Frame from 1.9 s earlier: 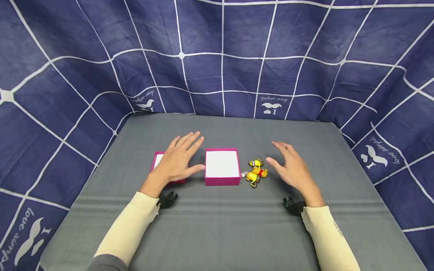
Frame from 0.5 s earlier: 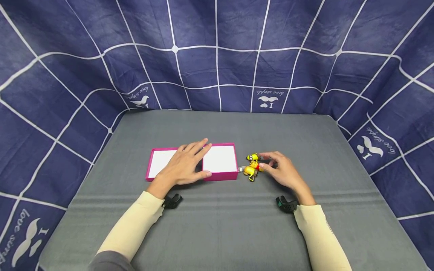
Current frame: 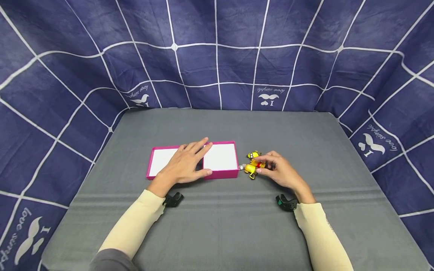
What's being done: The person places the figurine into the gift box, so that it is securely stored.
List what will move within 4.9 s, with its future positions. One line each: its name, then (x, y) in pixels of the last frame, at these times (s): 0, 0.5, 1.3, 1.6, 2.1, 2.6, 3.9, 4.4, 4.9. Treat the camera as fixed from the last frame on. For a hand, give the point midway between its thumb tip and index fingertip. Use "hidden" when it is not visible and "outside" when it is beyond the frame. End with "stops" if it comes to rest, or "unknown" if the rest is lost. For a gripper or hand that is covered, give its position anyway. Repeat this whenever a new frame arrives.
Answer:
yellow figurine with dark lower body: (250, 170) (251, 170) (251, 170) (251, 170) (251, 173) (249, 174) (246, 159) (232, 152) (223, 150)
right hand: (254, 167) (252, 171) (249, 175) (250, 175) (249, 178) (247, 178) (245, 164) (231, 156) (220, 153)

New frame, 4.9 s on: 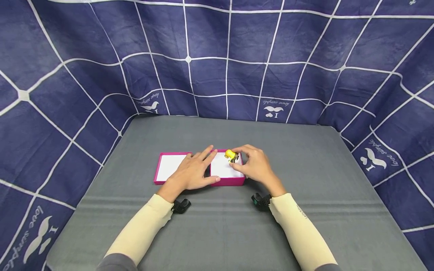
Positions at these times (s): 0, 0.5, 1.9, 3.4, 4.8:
yellow figurine with dark lower body: (232, 157) (223, 158) (218, 161) stops
right hand: (229, 159) (219, 161) (213, 165) (228, 148) (266, 156)

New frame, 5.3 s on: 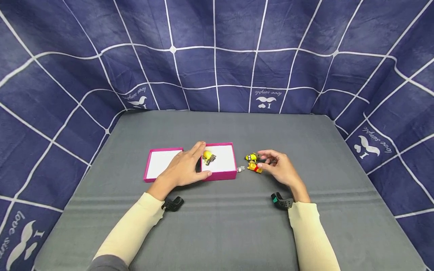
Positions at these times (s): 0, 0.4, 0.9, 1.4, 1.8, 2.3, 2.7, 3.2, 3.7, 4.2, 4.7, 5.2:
Winnie the Pooh figurine in red shirt: (255, 167) (255, 167) (257, 167) (258, 169) (259, 172) (259, 174) (260, 174) (260, 172) (260, 166) (256, 158) (250, 154) (240, 150)
right hand: (257, 161) (257, 164) (255, 168) (253, 171) (252, 173) (253, 178) (253, 179) (254, 176) (255, 169) (251, 161) (246, 156) (235, 153)

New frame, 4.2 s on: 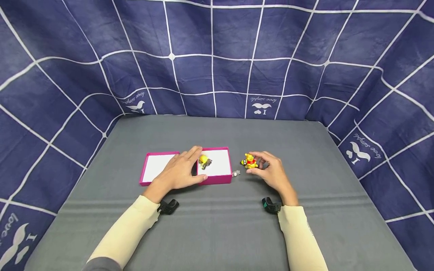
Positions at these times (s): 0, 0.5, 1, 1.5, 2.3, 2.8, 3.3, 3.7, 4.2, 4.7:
Winnie the Pooh figurine in red shirt: (252, 162) (246, 157) (236, 153) (226, 152) (218, 152) (214, 156) (214, 157) (212, 160) stops
right hand: (246, 164) (241, 160) (231, 156) (221, 154) (213, 154) (209, 157) (209, 159) (208, 161) (208, 163) (209, 165)

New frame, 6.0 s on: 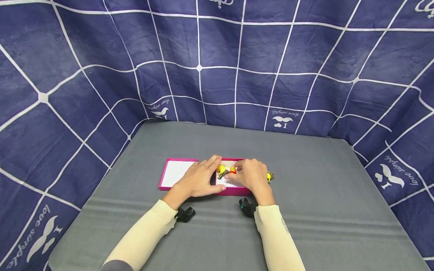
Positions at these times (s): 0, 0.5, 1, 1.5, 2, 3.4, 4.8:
right hand: (228, 173) (229, 165) (234, 156) (240, 150) (252, 148) (266, 166) (264, 178)

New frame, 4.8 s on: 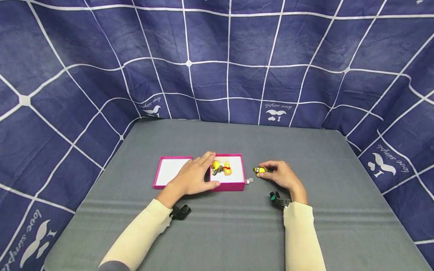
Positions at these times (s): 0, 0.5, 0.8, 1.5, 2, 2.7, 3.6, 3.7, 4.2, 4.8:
yellow minion figurine with goggles: (261, 171) (261, 170) (262, 169) (266, 162) (263, 158) (257, 154) (241, 154) (239, 154) (234, 158) (231, 160)
right hand: (258, 173) (260, 171) (260, 170) (265, 162) (263, 158) (256, 155) (240, 155) (239, 155) (233, 159) (229, 161)

